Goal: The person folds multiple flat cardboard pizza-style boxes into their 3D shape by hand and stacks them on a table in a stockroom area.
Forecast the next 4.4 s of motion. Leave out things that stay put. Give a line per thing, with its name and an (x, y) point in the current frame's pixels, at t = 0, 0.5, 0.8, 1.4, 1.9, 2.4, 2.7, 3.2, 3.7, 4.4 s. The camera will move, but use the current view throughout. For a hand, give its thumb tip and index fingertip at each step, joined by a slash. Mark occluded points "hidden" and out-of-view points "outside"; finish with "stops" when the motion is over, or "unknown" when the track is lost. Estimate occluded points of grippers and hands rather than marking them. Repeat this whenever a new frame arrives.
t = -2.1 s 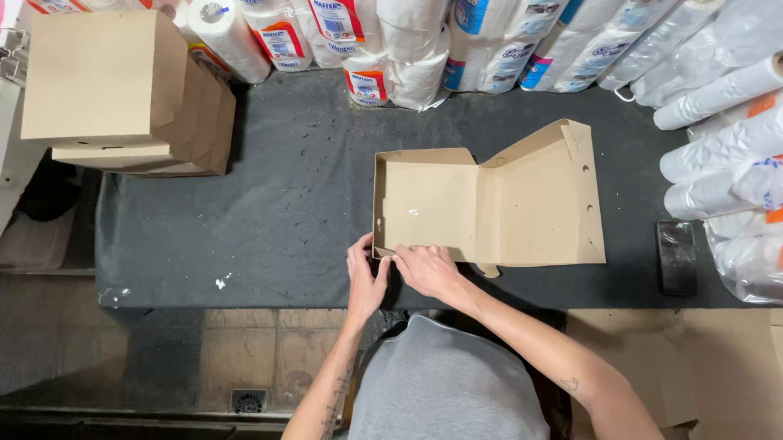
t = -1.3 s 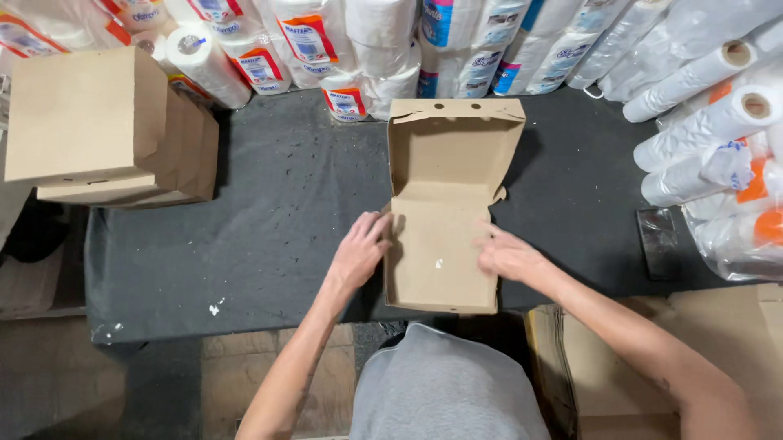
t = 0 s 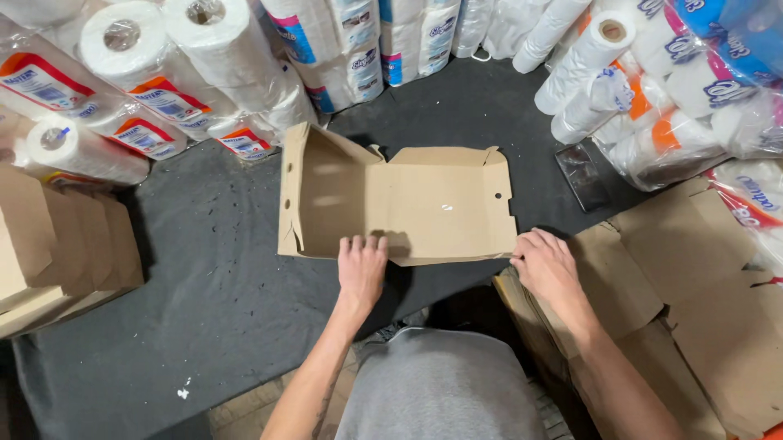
brown cardboard box: (389, 204) (380, 206) (372, 210) (363, 215) (354, 186) (359, 161) (360, 165) (351, 177) (505, 241) outside
left hand: (379, 251)/(381, 249) (353, 261)/(349, 264) (350, 261)/(350, 264) (291, 297)/(281, 292) (396, 327)/(396, 307) (360, 291)/(355, 272) (367, 291)/(357, 272) (374, 310)/(371, 310) (422, 337)/(422, 337) (534, 353)/(540, 347)
right hand: (517, 265)/(519, 261) (384, 261)/(387, 257) (372, 261)/(373, 261) (442, 240)/(428, 263) (451, 188)/(452, 170) (428, 268)/(431, 263) (419, 275)/(420, 272) (421, 299)/(427, 312) (569, 319)/(566, 317) outside

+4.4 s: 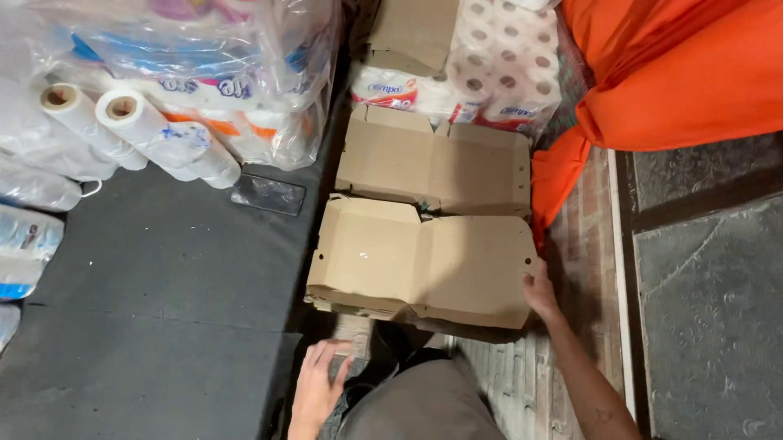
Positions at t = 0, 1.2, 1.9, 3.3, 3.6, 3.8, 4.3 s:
brown cardboard box: (422, 263) (435, 248) (298, 246) stops
left hand: (349, 357)/(351, 347) (371, 311)/(356, 259) (374, 315)/(361, 292) outside outside outside outside
right hand: (528, 274)/(534, 259) (515, 282)/(492, 242) (480, 293)/(475, 271) unknown

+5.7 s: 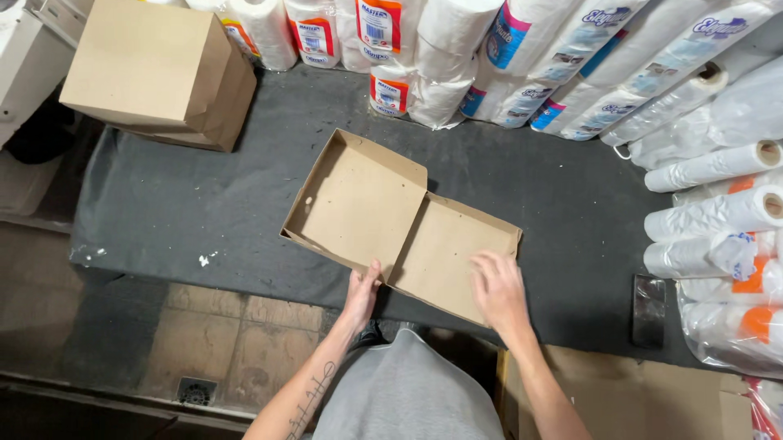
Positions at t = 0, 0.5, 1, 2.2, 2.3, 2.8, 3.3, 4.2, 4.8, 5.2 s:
brown cardboard box: (404, 226) (404, 233) (424, 231) (471, 231) (471, 229) (456, 226) (441, 210) (470, 216) (458, 223) (453, 225)
left hand: (376, 270)/(370, 263) (402, 290)/(386, 265) (376, 286)/(320, 254) (366, 267)/(354, 247) (369, 267)/(353, 243) (346, 252)/(362, 235) (422, 274)/(418, 261) (443, 274)/(447, 274) (402, 252)/(394, 254) (401, 251)/(398, 254)
right hand: (466, 277)/(465, 262) (417, 291)/(424, 297) (465, 288)/(458, 285) (383, 269)/(395, 274) (384, 268)/(395, 273) (410, 299)/(401, 303) (497, 275)/(495, 266) (522, 322)/(528, 325) (435, 272)/(436, 270) (423, 265)/(422, 265)

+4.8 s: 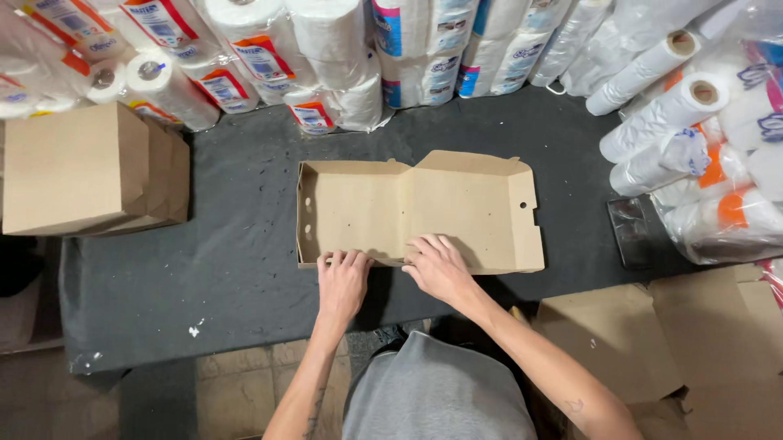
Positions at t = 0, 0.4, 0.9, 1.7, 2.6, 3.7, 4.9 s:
brown cardboard box: (416, 214) (408, 218) (412, 220) (401, 174) (398, 174) (604, 354) (599, 312)
left hand: (372, 260)/(365, 265) (370, 260)/(369, 264) (326, 273)/(314, 261) (412, 311)/(420, 295) (354, 292)/(348, 282) (495, 398)/(483, 392) (438, 334)/(437, 335)
right hand: (410, 268)/(412, 265) (398, 265)/(398, 265) (445, 286)/(433, 302) (434, 258)/(441, 242) (439, 302)/(444, 298) outside (581, 433)/(596, 417)

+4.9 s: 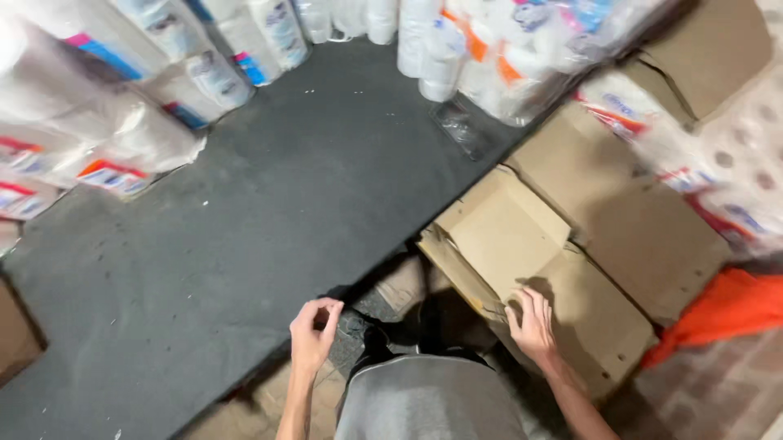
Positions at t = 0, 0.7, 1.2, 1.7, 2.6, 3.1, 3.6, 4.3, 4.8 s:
brown cardboard box: (12, 330) (12, 330) outside (210, 288) (266, 266) (217, 239) (224, 257) (241, 246) (236, 248)
left hand: (336, 307)/(336, 308) outside outside (237, 325)/(240, 339) (250, 328)/(192, 295) (177, 314)/(172, 292) (249, 302)/(248, 302) (283, 285)/(264, 279) (281, 284)/(256, 283)
right hand: (509, 312)/(514, 292) (367, 302)/(362, 299) (321, 312)/(327, 312) (269, 325)/(274, 263) (322, 230)/(311, 221) (310, 223)/(316, 181) (290, 286)/(293, 268) (281, 282)/(292, 279) (280, 278)/(293, 275)

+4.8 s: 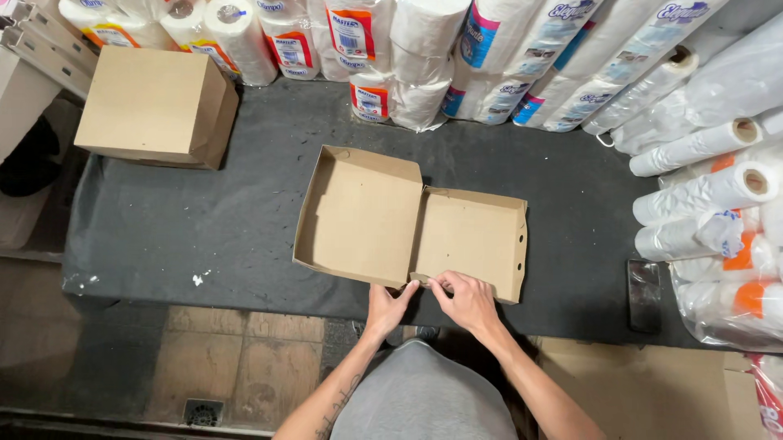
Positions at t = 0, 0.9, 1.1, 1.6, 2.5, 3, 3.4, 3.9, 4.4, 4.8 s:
brown cardboard box: (414, 229) (453, 224) (461, 223) (465, 230) (433, 205) (454, 215) (454, 216) (439, 220) stops
left hand: (418, 283)/(393, 261) (359, 273)/(328, 250) (361, 269)/(354, 253) (359, 267)/(350, 260) (377, 269)/(382, 266) (454, 283)/(447, 280) (453, 285)/(445, 283) (381, 246)/(381, 248) (394, 253)/(391, 253) (386, 254)/(385, 254)
right hand: (431, 283)/(438, 289) (483, 281)/(480, 289) (465, 284)/(463, 288) (380, 270)/(390, 273) (485, 265)/(483, 269) (478, 316)/(487, 314) (486, 317)/(486, 316) (523, 313)/(513, 304) (413, 262)/(414, 260) (427, 283)/(431, 281)

